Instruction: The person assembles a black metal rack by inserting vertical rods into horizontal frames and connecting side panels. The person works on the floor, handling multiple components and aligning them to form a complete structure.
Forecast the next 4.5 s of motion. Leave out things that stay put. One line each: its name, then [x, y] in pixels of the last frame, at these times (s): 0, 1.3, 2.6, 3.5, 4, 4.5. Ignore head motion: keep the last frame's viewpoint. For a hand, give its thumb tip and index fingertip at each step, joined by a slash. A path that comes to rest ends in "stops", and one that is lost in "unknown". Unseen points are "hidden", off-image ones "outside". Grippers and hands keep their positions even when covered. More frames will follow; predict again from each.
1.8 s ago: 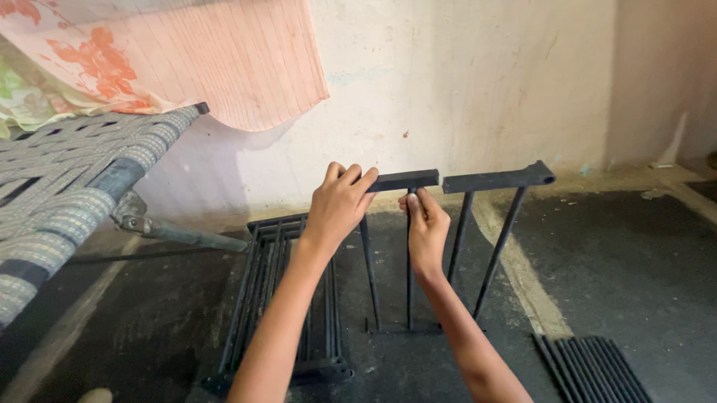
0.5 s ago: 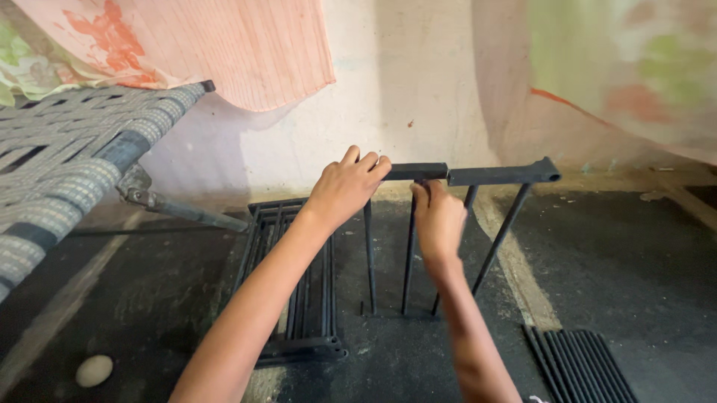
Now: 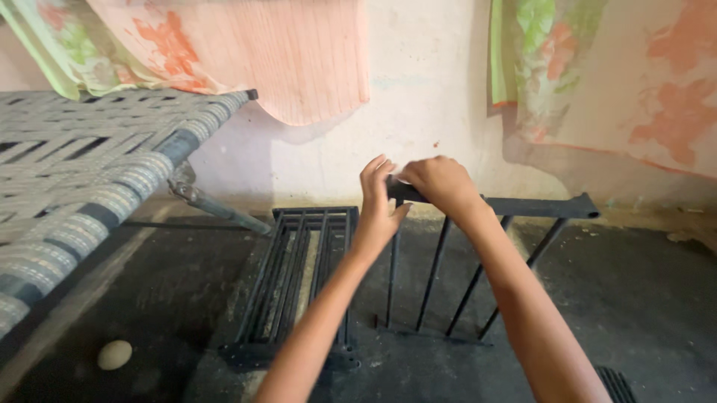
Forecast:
black four-rod rack shelf: [454, 269] [451, 269] [451, 274] [453, 266] [454, 266] [446, 256]
left hand: [410, 203]/[393, 164] [380, 198]/[384, 178] [380, 189]/[387, 174] [393, 180]/[393, 171] [463, 188]/[462, 183] [470, 195]/[461, 179]
right hand: [407, 178]/[403, 174] [405, 193]/[395, 183] [387, 177]/[408, 141] [482, 171]/[479, 146] [460, 177]/[476, 149] [470, 153]/[499, 122]

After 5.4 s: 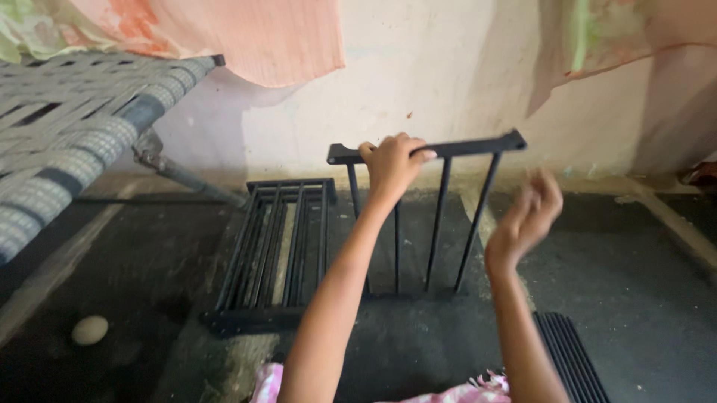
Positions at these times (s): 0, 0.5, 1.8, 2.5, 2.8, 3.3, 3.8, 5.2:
black four-rod rack shelf: [419, 222] [382, 215] [288, 228] [281, 243] [281, 231] [280, 235] [285, 238] [287, 238]
left hand: [436, 150]/[426, 144] [234, 178]/[240, 181] [266, 315]/[275, 312] [273, 306]/[280, 306] [277, 297]/[282, 298] [277, 301]/[284, 303] [276, 302]/[282, 304] [266, 309]/[273, 309]
right hand: [527, 192]/[538, 177] [466, 300]/[467, 287] [329, 278]/[326, 284] [326, 269]/[323, 275] [329, 264]/[325, 269] [326, 268]/[322, 272] [325, 263]/[328, 266] [323, 276]/[336, 271]

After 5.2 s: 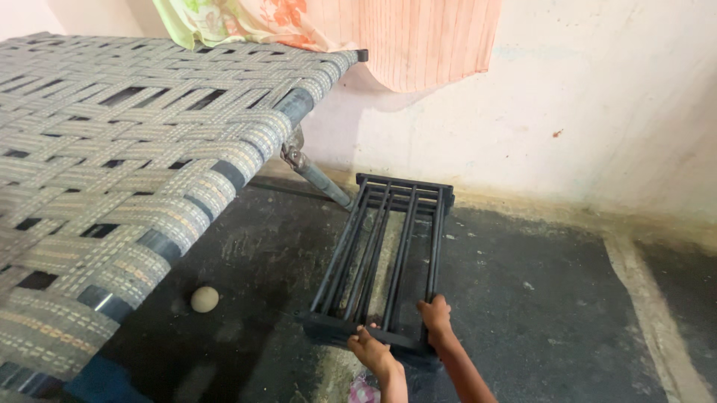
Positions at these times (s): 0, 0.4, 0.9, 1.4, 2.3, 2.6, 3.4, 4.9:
black four-rod rack shelf: [388, 255] [388, 256] [382, 257] [380, 256] [385, 252] [386, 249] [393, 249] [547, 323]
left hand: [358, 329]/[364, 329] [357, 330]/[362, 331] [356, 328]/[362, 330] [355, 329]/[362, 331] [366, 337]/[374, 339] [383, 325]/[389, 327] [360, 319]/[353, 327] [463, 304]/[450, 306]
right hand: [418, 304]/[431, 301] [421, 291]/[424, 301] [417, 286]/[417, 293] [416, 301]/[433, 295] [416, 311]/[422, 300] [419, 311]/[424, 301] [423, 315]/[430, 304] [539, 392]/[550, 374]

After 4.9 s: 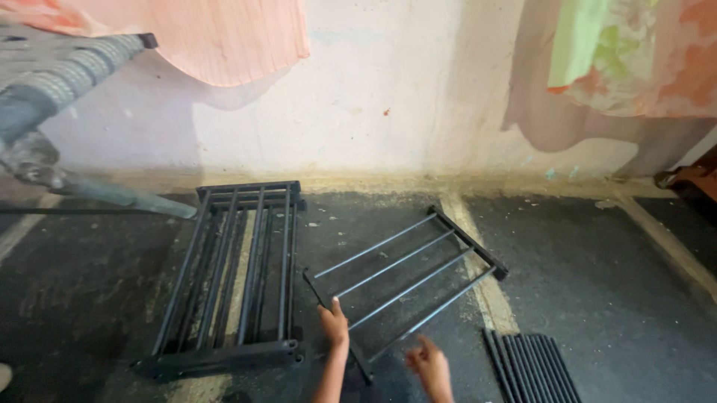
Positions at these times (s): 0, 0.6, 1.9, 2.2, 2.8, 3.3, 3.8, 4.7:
black four-rod rack shelf: [406, 285] [418, 300] [390, 267] [388, 263] [385, 265] [379, 261] stops
black four-rod rack shelf: [235, 271] [235, 271] [235, 271] [235, 271] [235, 271] [235, 271] [235, 269] [351, 271]
left hand: [333, 290]/[324, 295] [323, 282]/[332, 291] [373, 328]/[385, 325] [387, 322]/[391, 322] [396, 325]/[395, 331] [294, 339]/[302, 334] [178, 350]/[130, 360] [241, 352]/[254, 348]
right hand: [407, 350]/[415, 330] [444, 349]/[434, 330] [423, 341]/[430, 322] [429, 332]/[434, 319] [440, 332]/[432, 319] [347, 327]/[350, 315] [281, 335]/[294, 336] [397, 373]/[400, 361]

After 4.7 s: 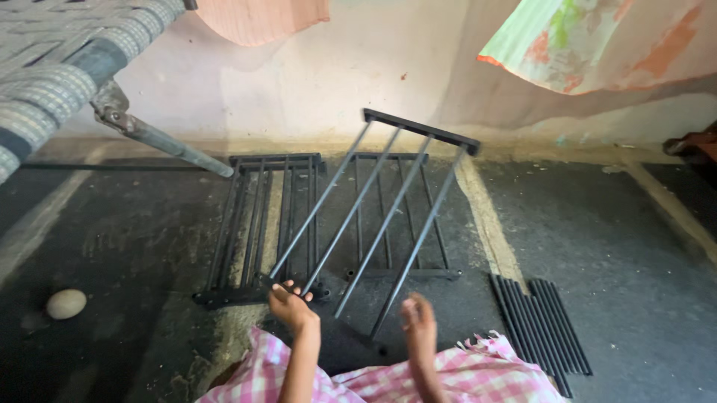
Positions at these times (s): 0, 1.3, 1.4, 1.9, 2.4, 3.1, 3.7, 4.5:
black four-rod rack shelf: [399, 217] [399, 217] [393, 211] [387, 194] [353, 141] [263, 209] [265, 217] [265, 217]
black four-rod rack shelf: [370, 222] [437, 317] [439, 316] [443, 316] [449, 298] [401, 295] [399, 301] [414, 257]
left hand: [275, 285]/[286, 283] [333, 271]/[337, 276] [336, 269]/[341, 273] [350, 271]/[349, 278] [354, 272]/[353, 277] [351, 275]/[352, 281] [345, 272]/[350, 275] [331, 307]/[341, 311]
right hand: [410, 304]/[413, 297] [426, 230]/[436, 227] [422, 236]/[434, 239] [433, 228]/[429, 232] [407, 185]/[404, 189] [314, 235]/[313, 245] [323, 239]/[336, 222] [432, 324]/[441, 331]

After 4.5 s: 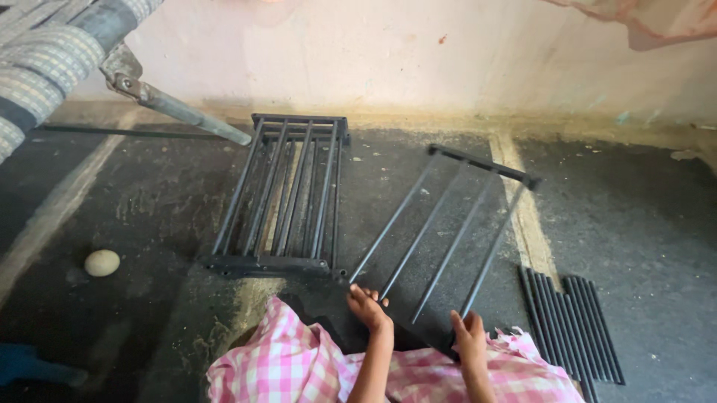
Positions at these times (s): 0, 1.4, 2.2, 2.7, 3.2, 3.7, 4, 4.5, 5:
black four-rod rack shelf: [439, 244] [448, 231] stops
short black rod: hidden [535, 297] [509, 276] [521, 279] [529, 296] [537, 300] [531, 297] [531, 293] [530, 290]
left hand: [351, 287]/[360, 291] [470, 316]/[468, 317] [527, 287]/[523, 264] [534, 280]/[540, 284] [543, 297]/[540, 298] [551, 305]/[551, 301] [545, 298]/[544, 295] [535, 297]/[543, 278] [537, 293]/[535, 290]
right hand: [453, 311]/[462, 319] [547, 311]/[547, 314] [507, 297]/[510, 298] [517, 297]/[517, 293] [527, 302]/[528, 305] [529, 309]/[532, 309] [529, 307]/[532, 306] [506, 248]/[522, 214] [611, 255]/[596, 241]

